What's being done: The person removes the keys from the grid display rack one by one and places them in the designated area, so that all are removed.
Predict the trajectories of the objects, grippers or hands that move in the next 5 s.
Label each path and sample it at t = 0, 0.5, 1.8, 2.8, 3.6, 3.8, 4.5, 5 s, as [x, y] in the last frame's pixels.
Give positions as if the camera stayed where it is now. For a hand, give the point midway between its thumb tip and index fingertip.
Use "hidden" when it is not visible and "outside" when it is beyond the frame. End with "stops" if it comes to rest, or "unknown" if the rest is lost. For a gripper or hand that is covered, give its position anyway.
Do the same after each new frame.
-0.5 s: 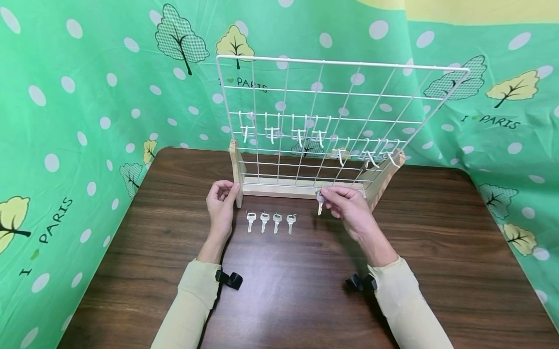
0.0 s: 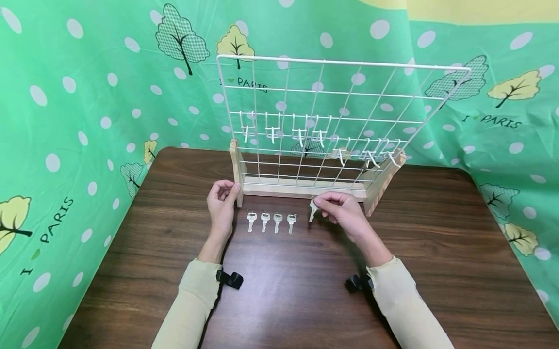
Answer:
silver key with ring: [313, 209] [309, 214] [306, 222] stops
right hand: [324, 202] [322, 207] [317, 216] [316, 216] [316, 216] [316, 215] [317, 212] [322, 203]

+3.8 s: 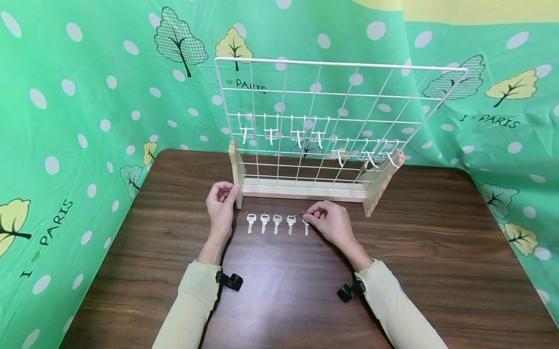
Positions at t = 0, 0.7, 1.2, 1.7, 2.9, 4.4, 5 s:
right hand: [315, 216] [316, 213] [321, 204] [326, 197] [363, 177] [371, 171] [374, 169]

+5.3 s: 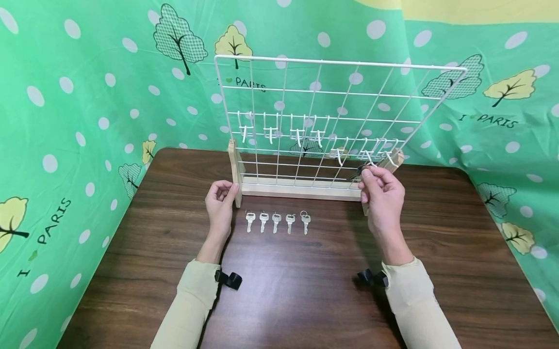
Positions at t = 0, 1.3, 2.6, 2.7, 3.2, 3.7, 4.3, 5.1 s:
silver key with ring: [361, 173] [368, 179] [349, 199] [347, 203] [333, 209] [330, 213] [322, 219] [321, 221]
right hand: [374, 169] [383, 170] [364, 195] [361, 197] [346, 205] [343, 208] [335, 216] [332, 216]

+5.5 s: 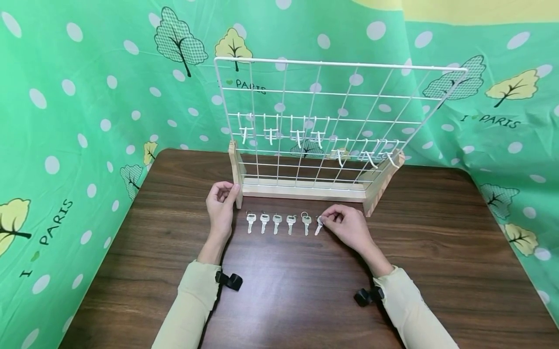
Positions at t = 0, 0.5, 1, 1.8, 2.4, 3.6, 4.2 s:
right hand: [332, 219] [332, 220] [327, 229] [327, 226] [327, 225] [356, 195] [382, 181]

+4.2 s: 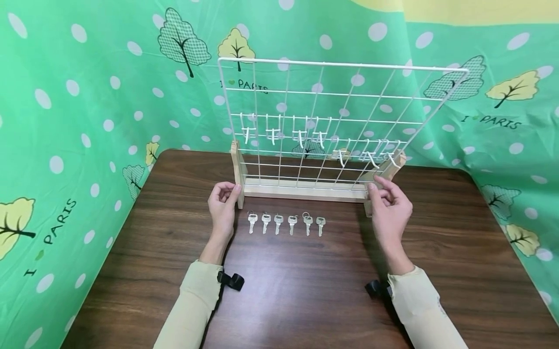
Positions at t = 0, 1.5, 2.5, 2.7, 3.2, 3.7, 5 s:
silver key with ring: [383, 171] [382, 175] [390, 181] [391, 183] [382, 192] [367, 201] [343, 215]
right hand: [383, 181] [395, 169] [404, 175] [406, 179] [394, 188] [379, 196] [356, 211]

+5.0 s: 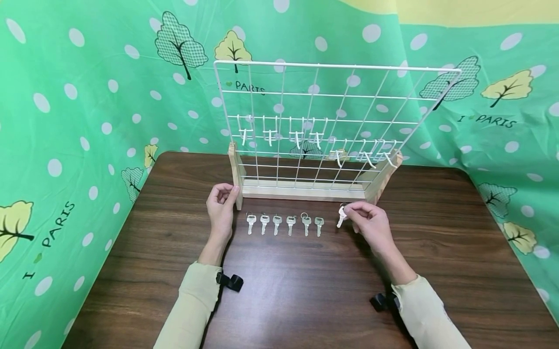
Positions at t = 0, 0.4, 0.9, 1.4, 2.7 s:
silver key with ring: [341, 215] [334, 223] [333, 225] [332, 227] hidden
right hand: [354, 211] [347, 218] [344, 221] [344, 222] unknown

